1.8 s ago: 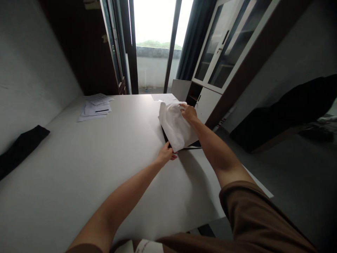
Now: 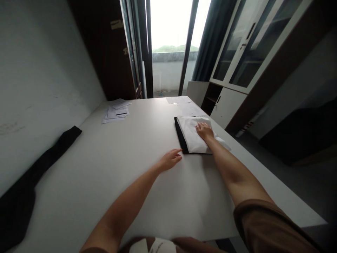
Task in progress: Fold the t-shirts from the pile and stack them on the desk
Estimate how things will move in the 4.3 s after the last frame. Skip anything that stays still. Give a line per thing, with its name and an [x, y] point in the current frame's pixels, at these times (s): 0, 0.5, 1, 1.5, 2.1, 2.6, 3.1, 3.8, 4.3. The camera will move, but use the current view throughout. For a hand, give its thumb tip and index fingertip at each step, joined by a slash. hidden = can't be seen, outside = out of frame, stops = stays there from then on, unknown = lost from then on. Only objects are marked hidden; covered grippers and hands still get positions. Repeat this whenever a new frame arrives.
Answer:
black Nike t-shirt: [31, 183] [15, 192] [57, 184] [116, 170] [144, 181] [143, 199] [143, 208] [155, 218] [134, 207]
left hand: [181, 157]/[183, 152] [49, 168]/[45, 166] [88, 157]/[84, 160] [141, 143]/[141, 148] [144, 152]/[143, 149] [161, 158]/[159, 153] [147, 155]/[146, 147] [142, 153]/[143, 151] [118, 142]/[122, 142]
right hand: [198, 127]/[198, 125] [193, 129]/[192, 128] [167, 142]/[164, 139] [149, 136]/[148, 134] [151, 139]/[151, 137] [153, 136]/[151, 136] [147, 140]/[144, 139] [145, 140]/[142, 140] [138, 149]/[143, 142]

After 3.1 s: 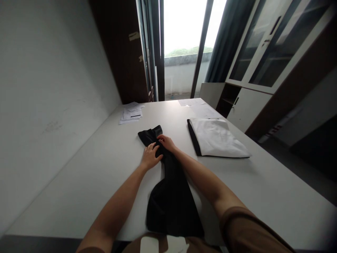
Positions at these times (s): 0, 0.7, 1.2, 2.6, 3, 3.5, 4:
black Nike t-shirt: [171, 186] [183, 192] [162, 187] [160, 168] [168, 170] [156, 172] [149, 167]
left hand: [161, 154]/[159, 147] [156, 152]/[156, 151] [134, 141]/[137, 141] [131, 139]/[126, 134] [157, 170]/[157, 172] [127, 174]/[123, 175] [162, 170]/[165, 162]
right hand: [160, 141]/[158, 139] [159, 141]/[156, 141] [152, 149]/[156, 143] [190, 127]/[188, 125] [170, 136]/[170, 137] [173, 136]/[173, 137] [167, 140]/[167, 138]

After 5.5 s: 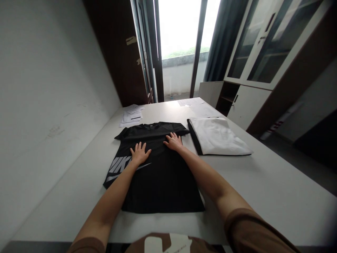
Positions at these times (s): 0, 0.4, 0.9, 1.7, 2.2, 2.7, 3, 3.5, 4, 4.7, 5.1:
black Nike t-shirt: [155, 166] [154, 162] [152, 162] [153, 163] [154, 170] [155, 169] [154, 168] [149, 170] [150, 169] [147, 171] [146, 172]
left hand: [151, 150]/[146, 144] [148, 146]/[144, 141] [136, 147]/[135, 143] [136, 155]/[132, 148] [133, 154]/[130, 151] [139, 147]/[136, 142] [137, 145]/[134, 141] [128, 155]/[129, 150] [130, 152]/[129, 148] [173, 164]/[173, 154] [172, 164]/[173, 155]
right hand: [164, 142]/[166, 137] [163, 141]/[165, 136] [165, 141]/[165, 136] [165, 141]/[166, 136] [167, 146]/[167, 140] [170, 143]/[172, 138] [174, 140]/[174, 136] [173, 141]/[174, 136] [178, 137]/[181, 133] [178, 134]/[177, 131] [176, 133]/[175, 130]

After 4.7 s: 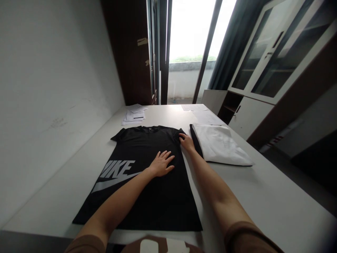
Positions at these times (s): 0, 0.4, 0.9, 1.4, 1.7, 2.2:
right hand: [181, 138]/[180, 134] [179, 137]/[178, 134] [175, 137]/[176, 131] [176, 136]/[178, 130] [179, 132]/[179, 128] [183, 131]/[182, 128]

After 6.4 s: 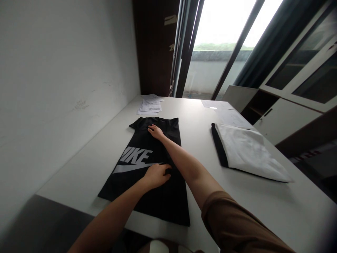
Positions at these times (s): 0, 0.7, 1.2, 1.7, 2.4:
black Nike t-shirt: [152, 167] [153, 163] [164, 163] [164, 162] [168, 162]
left hand: [169, 175]/[171, 169] [129, 150]/[126, 143] [137, 158]/[138, 146] [141, 158]/[143, 147] [150, 168]/[157, 167]
right hand: [148, 129]/[148, 126] [150, 135]/[150, 130] [161, 134]/[160, 130] [159, 130]/[159, 126] [147, 127]/[150, 124]

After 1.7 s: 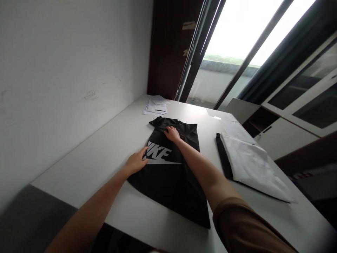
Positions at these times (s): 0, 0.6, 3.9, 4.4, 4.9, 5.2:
black Nike t-shirt: [170, 166] [174, 166] [192, 169] stops
left hand: [148, 159]/[150, 148] [157, 171]/[163, 170] [198, 196]/[194, 198] [195, 182]/[199, 178] [195, 190]/[199, 191] [193, 196]/[198, 200]
right hand: [166, 132]/[167, 128] [154, 127]/[158, 125] [197, 127]/[198, 129] [193, 121]/[194, 122] [195, 128]/[194, 124] [201, 130]/[203, 128]

